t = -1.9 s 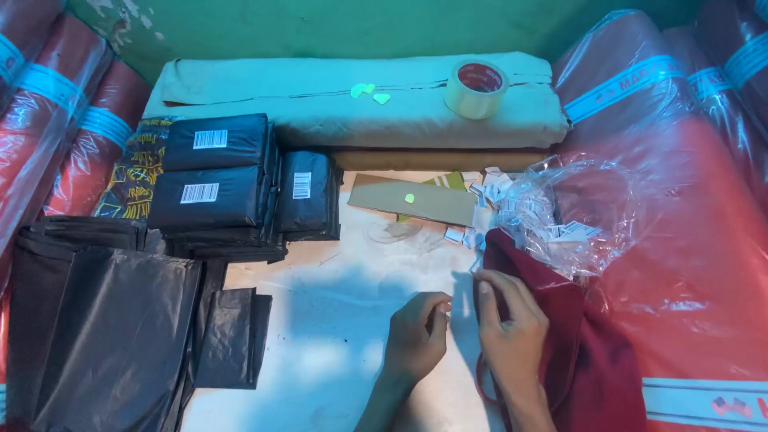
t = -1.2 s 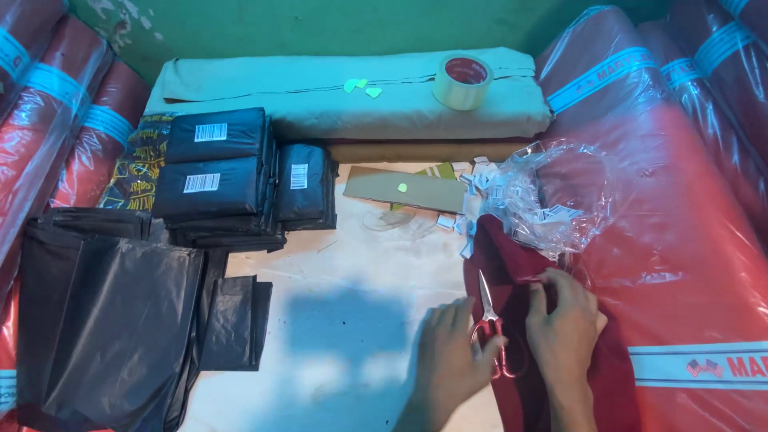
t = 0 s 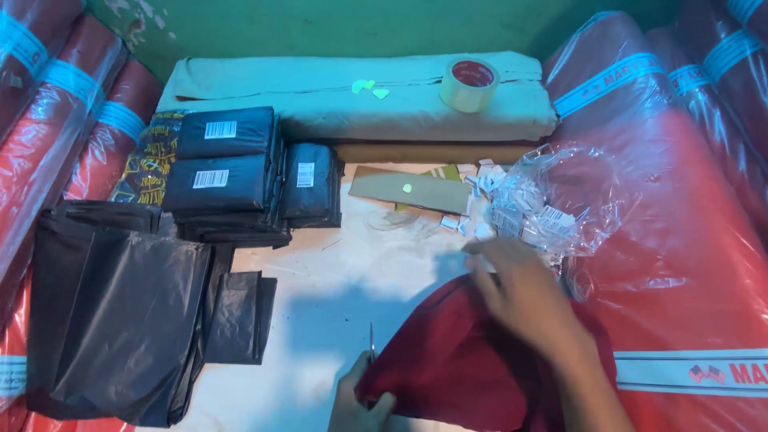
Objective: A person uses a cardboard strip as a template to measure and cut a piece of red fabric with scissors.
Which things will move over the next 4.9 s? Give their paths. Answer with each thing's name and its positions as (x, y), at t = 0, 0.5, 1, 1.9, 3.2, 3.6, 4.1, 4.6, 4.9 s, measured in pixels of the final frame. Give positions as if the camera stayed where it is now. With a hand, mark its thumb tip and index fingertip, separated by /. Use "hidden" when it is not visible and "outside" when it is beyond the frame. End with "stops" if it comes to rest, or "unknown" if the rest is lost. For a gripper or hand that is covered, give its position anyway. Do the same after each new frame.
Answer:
dark red fabric: (480, 360) (466, 333) (457, 324) (466, 309) (447, 329) (439, 329) (442, 337) (436, 336) (436, 333)
red-handled scissors: (372, 358) (350, 344) (334, 302) (238, 315) (234, 335) stops
left hand: (387, 393)/(387, 376) (362, 342)/(370, 314) (348, 299)/(332, 293) (246, 319)/(232, 303) (321, 356)/(314, 337) (320, 389)/(289, 347) (366, 406)/(349, 378) (313, 389)/(305, 386) (330, 319)/(324, 308)
right hand: (469, 263)/(465, 254) (471, 234)/(458, 214) (460, 253)/(452, 241) (428, 355)/(432, 332) (575, 306)/(568, 309) (557, 312)/(555, 304) (518, 279)/(527, 278) (499, 241)/(495, 228) (475, 275)/(491, 236)

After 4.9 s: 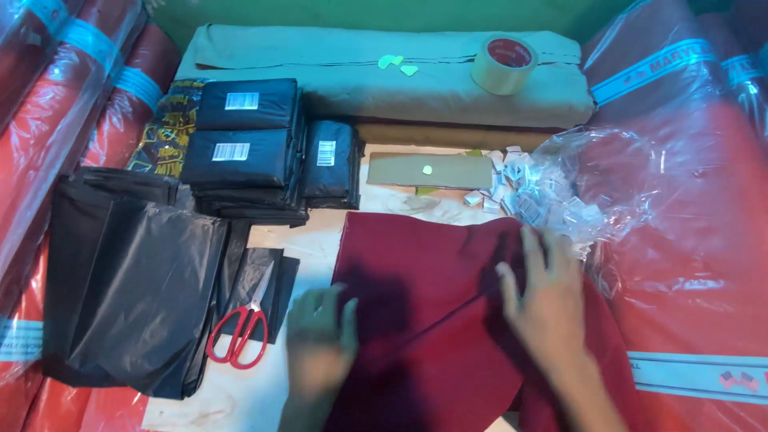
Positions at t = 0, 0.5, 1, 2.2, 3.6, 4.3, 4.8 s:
left hand: (352, 302)/(346, 290) (423, 217)/(414, 211) (413, 226)/(406, 218) (333, 305)/(329, 313) (330, 301)/(328, 306) (342, 337)/(340, 304) (337, 346)/(314, 306)
right hand: (505, 267)/(525, 228) (479, 379)/(500, 336) (539, 256)/(543, 241) (430, 352)/(457, 306) outside/(526, 419) (531, 387)/(561, 380) (535, 386)/(539, 359)

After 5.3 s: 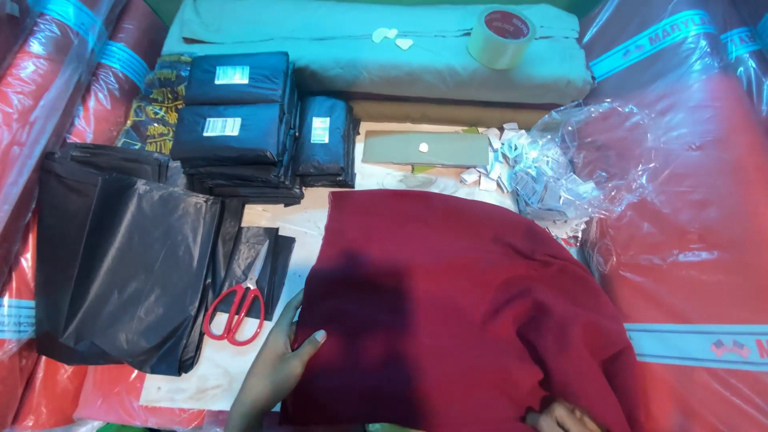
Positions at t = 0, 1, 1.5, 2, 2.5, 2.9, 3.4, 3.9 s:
dark red fabric: (456, 310) (460, 307) (445, 303) (445, 295) (450, 295) (457, 297) (461, 302) (460, 293)
left hand: (324, 332)/(311, 286) (316, 333)/(301, 286) (327, 356)/(295, 291) (314, 372)/(293, 314) (302, 386)/(286, 329) (306, 406)/(289, 339) (412, 265)/(409, 231) (437, 266)/(427, 210)
right hand: (535, 398)/(539, 405) (502, 340)/(498, 335) (562, 259)/(566, 254) (562, 219)/(566, 219) (538, 241)/(559, 215) (446, 358)/(457, 307) (436, 390)/(453, 331) (428, 334)/(445, 279)

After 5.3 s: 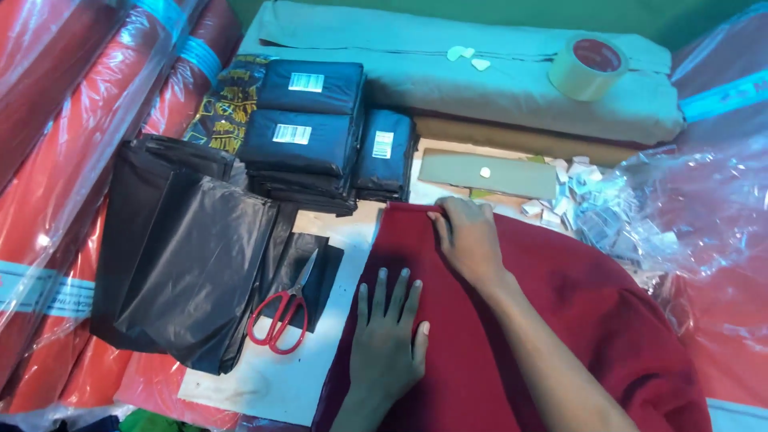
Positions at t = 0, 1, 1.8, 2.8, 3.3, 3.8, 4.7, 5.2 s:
left hand: (428, 327)/(420, 281) (396, 291)/(392, 285) (360, 368)/(359, 364) (320, 364)/(302, 367) (441, 264)/(446, 228) (456, 261)/(448, 219) (458, 264)/(449, 224) (440, 236)/(437, 207)
right hand: (434, 212)/(438, 208) (436, 216)/(442, 203) (388, 292)/(404, 237) (355, 363)/(367, 295) (386, 419)/(361, 401) (472, 288)/(498, 248) (461, 269)/(476, 232) (470, 249)/(483, 220)

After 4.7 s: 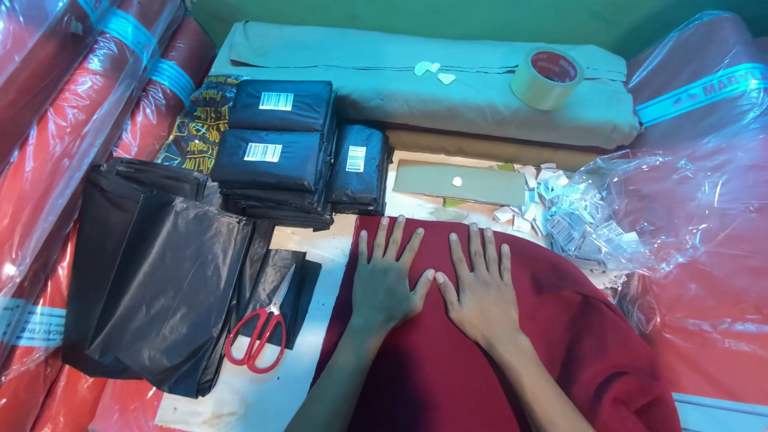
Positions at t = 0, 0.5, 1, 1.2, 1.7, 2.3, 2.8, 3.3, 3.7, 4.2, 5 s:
left hand: (434, 271)/(424, 232) (416, 245)/(412, 216) (402, 223)/(403, 218) (402, 223)/(402, 214) (405, 218)/(394, 213) (371, 222)/(365, 218) (369, 228)/(362, 210) (366, 227)/(366, 205) (404, 275)/(402, 243) (402, 278)/(391, 236) (393, 297)/(380, 259)
right hand: (438, 276)/(452, 239) (446, 256)/(457, 227) (468, 236)/(474, 230) (467, 236)/(471, 223) (443, 269)/(455, 237) (594, 326)/(597, 302) (582, 318)/(602, 287) (432, 412)/(452, 352) (395, 387)/(410, 324) outside/(389, 376) (401, 395)/(398, 350)

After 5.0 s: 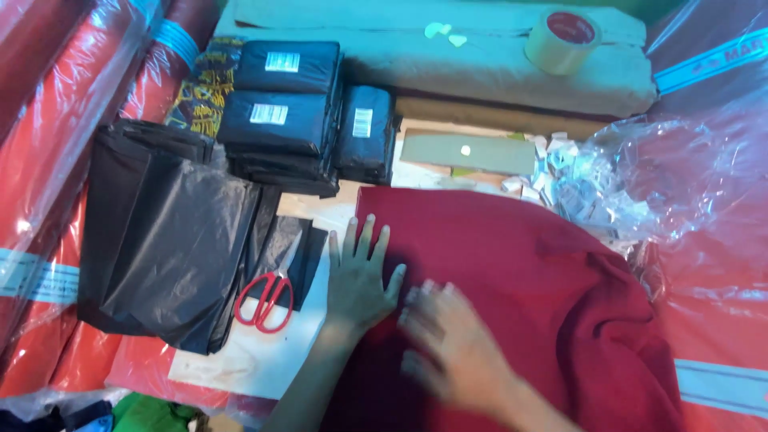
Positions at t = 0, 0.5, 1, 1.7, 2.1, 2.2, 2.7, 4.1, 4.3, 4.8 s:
green swatch with white stripes: (462, 172) (462, 172) (470, 169) (430, 212) (405, 223) (404, 226) (399, 215) stops
left hand: (399, 267)/(387, 229) (417, 232)/(416, 201) (457, 186)/(458, 175) (387, 241)/(394, 232) (371, 236)/(360, 226) (375, 238)/(362, 228) (360, 221)/(357, 217) (341, 215)/(353, 206) (405, 232)/(410, 211) (437, 245)/(439, 212)
right hand: (406, 359)/(403, 316) (426, 234)/(437, 200) (490, 173)/(486, 149) (486, 179)/(477, 158) (437, 232)/(437, 210) (436, 231)/(437, 206) (434, 212)/(432, 184) (449, 204)/(448, 185) (465, 203)/(462, 185) (484, 157)/(481, 148)

